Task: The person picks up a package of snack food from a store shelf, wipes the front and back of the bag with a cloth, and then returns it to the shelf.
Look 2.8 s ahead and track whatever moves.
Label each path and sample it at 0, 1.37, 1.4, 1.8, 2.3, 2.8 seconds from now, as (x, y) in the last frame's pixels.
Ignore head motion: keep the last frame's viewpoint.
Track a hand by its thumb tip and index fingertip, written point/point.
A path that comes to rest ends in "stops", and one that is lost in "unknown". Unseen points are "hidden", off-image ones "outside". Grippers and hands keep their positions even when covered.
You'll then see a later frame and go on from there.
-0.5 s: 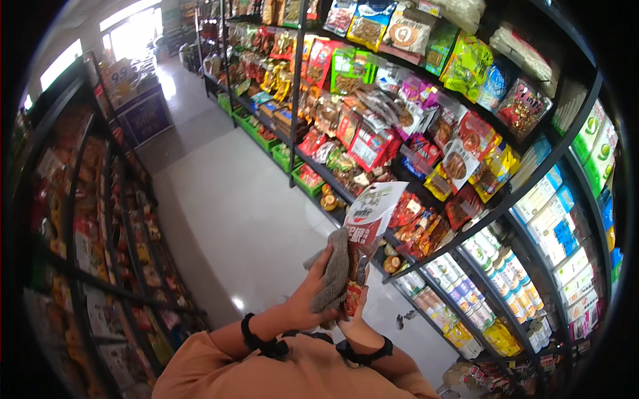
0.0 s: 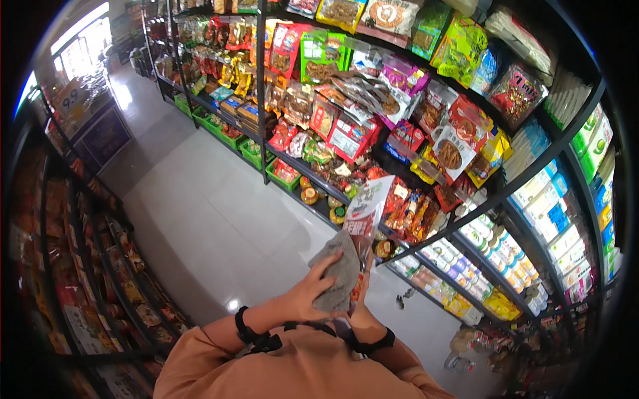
white and red snack bag: (363, 227) (262, 217) (262, 217) (234, 214) (288, 204) (226, 163)
gray cloth: (336, 271) (246, 245) (243, 247) (187, 257) (236, 237) hidden
left hand: (341, 316)/(343, 282) (260, 274)/(251, 247) (254, 271)/(245, 247) (190, 243)/(181, 231) (216, 225)/(220, 222) (222, 180)/(233, 175)
right hand: (368, 269)/(364, 241) (272, 232)/(272, 210) (270, 234)/(275, 210) (256, 234)/(256, 220) (269, 223)/(270, 206) (236, 194)/(248, 140)

